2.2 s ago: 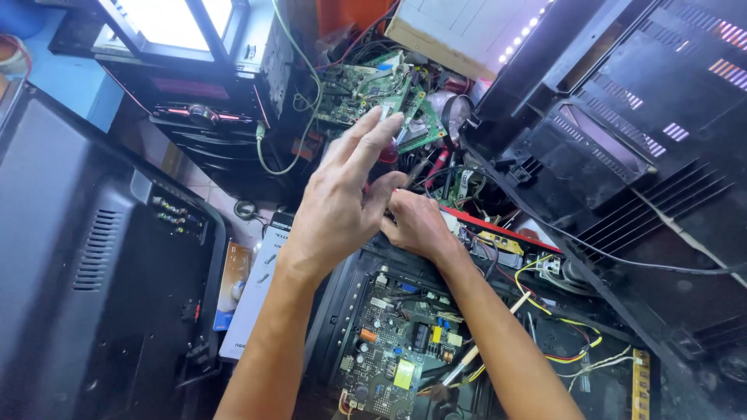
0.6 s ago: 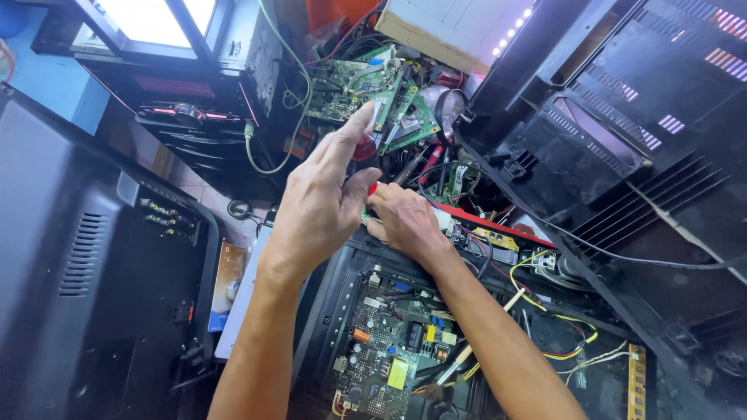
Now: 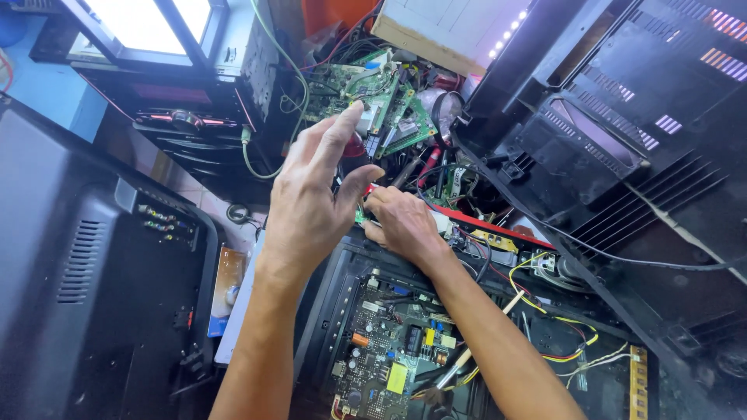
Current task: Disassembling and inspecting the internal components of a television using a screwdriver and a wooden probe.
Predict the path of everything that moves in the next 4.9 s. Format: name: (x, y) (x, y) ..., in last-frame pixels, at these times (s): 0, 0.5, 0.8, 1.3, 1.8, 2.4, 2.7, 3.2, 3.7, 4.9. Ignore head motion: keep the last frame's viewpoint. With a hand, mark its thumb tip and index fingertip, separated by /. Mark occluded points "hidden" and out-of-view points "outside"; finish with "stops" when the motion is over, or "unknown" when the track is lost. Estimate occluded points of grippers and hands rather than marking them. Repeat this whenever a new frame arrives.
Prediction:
left hand: (378, 169)/(357, 105) (373, 176)/(363, 111) (370, 177)/(368, 107) (394, 176)/(369, 118) (377, 178)/(362, 104) (394, 175)/(364, 112) (388, 170)/(351, 107) (386, 170)/(354, 108) (377, 171)/(355, 99) (394, 171)/(360, 106)

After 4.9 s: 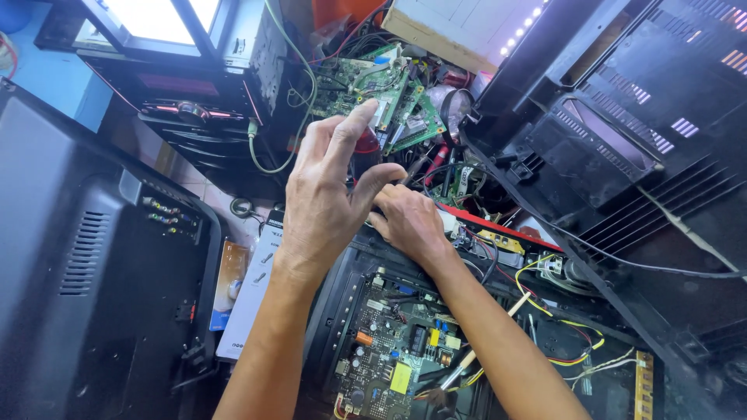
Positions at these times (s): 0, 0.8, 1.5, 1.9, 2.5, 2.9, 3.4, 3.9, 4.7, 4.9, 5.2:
red and black screwdriver: (365, 159) (358, 159) (350, 173) (357, 175) (336, 167) (329, 163) (304, 157) (325, 152) (331, 150) (331, 154) (359, 189)
small wired circuit board: (364, 213) (364, 213) (364, 213) (364, 213) (364, 213) (364, 213) (394, 217) (485, 265) (488, 268) (490, 267) (480, 280)
left hand: (405, 170)/(372, 103) (397, 156)/(358, 106) (336, 138)/(281, 98) (346, 136)/(298, 99) (322, 142)/(263, 112) (309, 139)/(243, 111) (276, 140)/(212, 119) (351, 132)/(311, 99) (359, 138)/(320, 104) (360, 141)/(325, 106) (340, 132)/(309, 103)
right hand: (368, 213)/(372, 199) (371, 212)/(377, 201) (425, 220)/(423, 218) (442, 228)/(427, 218) (370, 228)/(374, 212) (383, 213)/(388, 218) (412, 226)/(412, 225) (455, 262)/(457, 238) (459, 265)/(451, 250) (459, 267)/(454, 255) (452, 280)/(449, 263)

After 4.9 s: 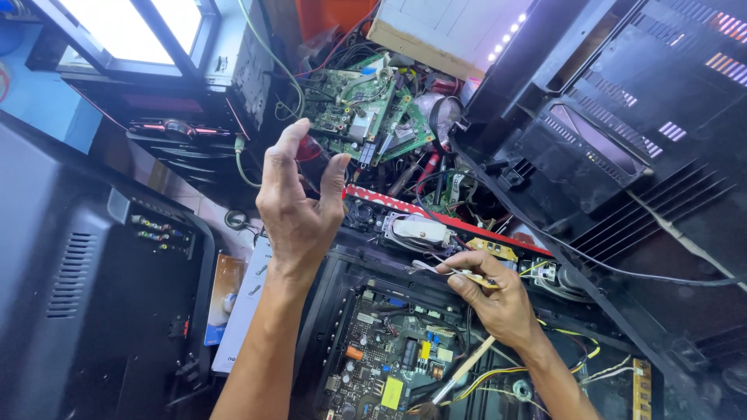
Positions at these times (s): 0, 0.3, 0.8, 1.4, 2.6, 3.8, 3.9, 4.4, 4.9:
red and black screwdriver: (313, 171) (342, 205) (396, 267) (514, 393) (482, 384) stops
wooden-handled brush: (472, 359) (472, 359) (472, 359) (472, 359) hidden hidden hidden (486, 232) (366, 188)
small wired circuit board: (481, 279) (470, 292) (446, 309) hidden (475, 256) (521, 258) (517, 257) (509, 259) (501, 261)
left hand: (343, 156)/(304, 124) (320, 149)/(289, 120) (410, 210)/(394, 213) (513, 382)/(488, 323) (486, 340)/(476, 337) (503, 312)/(495, 309) (503, 306)/(501, 307) (496, 250)/(514, 236) (380, 184)/(370, 173)
right hand: (450, 279)/(445, 266) (444, 292)/(440, 275) (462, 316)/(424, 283) (468, 313)/(448, 284) (472, 266)/(471, 243) (499, 246)/(492, 238) (504, 242)/(496, 232) (573, 244)/(529, 209) (493, 251)/(475, 242)

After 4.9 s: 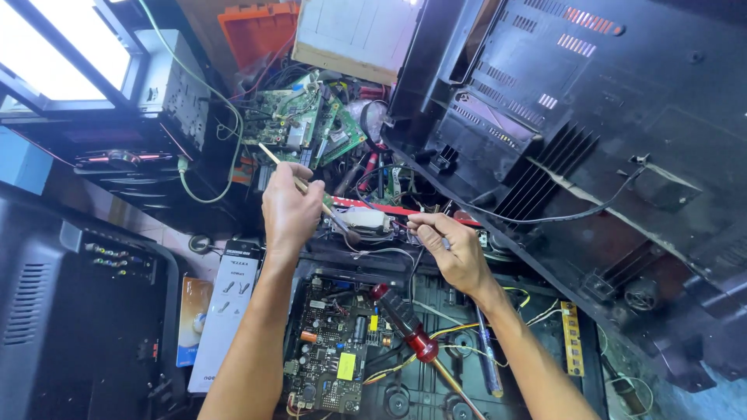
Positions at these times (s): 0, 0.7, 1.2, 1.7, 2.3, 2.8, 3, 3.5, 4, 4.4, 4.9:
wooden-handled brush: (307, 190) (389, 220) (382, 206) (377, 197) (304, 180) (308, 205) (306, 198) (397, 236) (331, 195) (375, 210) (376, 208)
small wired circuit board: (427, 233) (417, 241) (420, 233) (421, 237) (423, 241) (424, 242) (422, 243) (415, 243) (411, 244) stops
left hand: (317, 185)/(308, 176) (409, 227)/(409, 209) (386, 201)/(383, 169) (394, 205)/(334, 149) (307, 188)/(299, 199) (312, 210)/(313, 219) (310, 203)/(316, 213) (390, 245)/(389, 257) (338, 187)/(366, 193) (405, 226)/(391, 220) (405, 226)/(389, 219)
right hand: (420, 226)/(407, 222) (394, 248)/(395, 221) (413, 239)/(408, 212) (403, 245)/(402, 229) (403, 242)/(403, 227) (404, 242)/(401, 230) (403, 243)/(400, 229) (398, 248)/(397, 226) (397, 252)/(400, 228) (396, 252)/(400, 238) (390, 259)/(396, 241)

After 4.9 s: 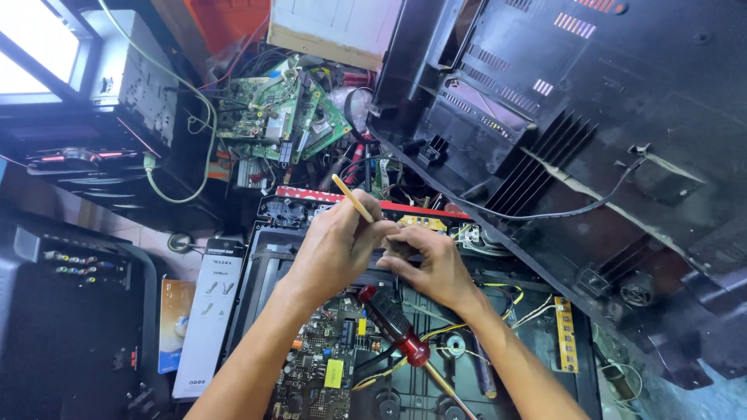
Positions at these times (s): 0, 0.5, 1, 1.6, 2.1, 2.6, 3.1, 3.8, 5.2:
wooden-handled brush: (363, 210) (358, 212) (368, 218) (372, 226) (365, 211) (379, 225) (388, 232) (369, 218) (376, 215)
left hand: (395, 227)/(378, 220) (391, 225)/(372, 220) (391, 219)/(383, 219) (400, 224)/(392, 225) (396, 224)/(376, 222) (404, 228)/(392, 226) (409, 240)/(395, 236) (395, 219)/(378, 223) (396, 225)/(378, 224)
right hand: (380, 260)/(386, 241) (388, 249)/(392, 231) (388, 247)/(393, 226) (390, 247)/(397, 212) (393, 252)/(393, 215) (389, 251)/(394, 214) (396, 251)/(396, 214) (388, 250)/(396, 212) (386, 249)/(391, 223)

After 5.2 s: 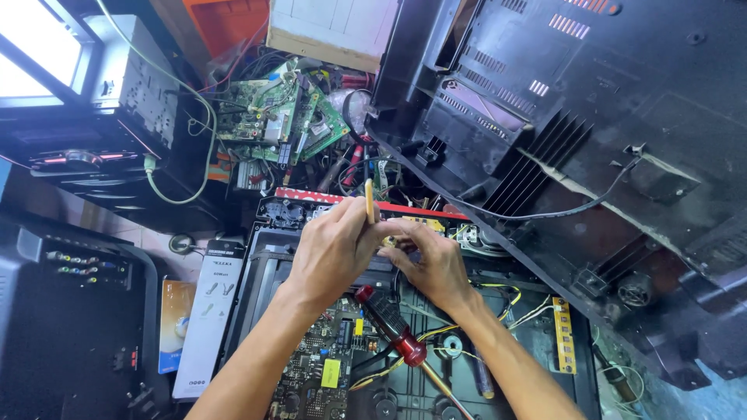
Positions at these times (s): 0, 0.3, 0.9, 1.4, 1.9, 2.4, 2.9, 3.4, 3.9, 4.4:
wooden-handled brush: (371, 215) (367, 212) (377, 220) (376, 229) (363, 213) (364, 215) (362, 216) (323, 196) (267, 170) (270, 174)
left hand: (391, 224)/(374, 224) (392, 223)/(369, 224) (393, 220)/(380, 221) (387, 224)/(385, 227) (387, 216)/(369, 220) (390, 220)/(373, 223) (391, 219)/(380, 219) (352, 191)/(333, 205) (285, 164)/(275, 181) (283, 175)/(272, 187)
right hand: (382, 249)/(387, 223) (382, 248)/(391, 230) (385, 246)/(387, 234) (388, 243)/(380, 237) (385, 244)/(390, 226) (385, 245)/(390, 224) (382, 249)/(388, 216) (382, 246)/(381, 227) stops

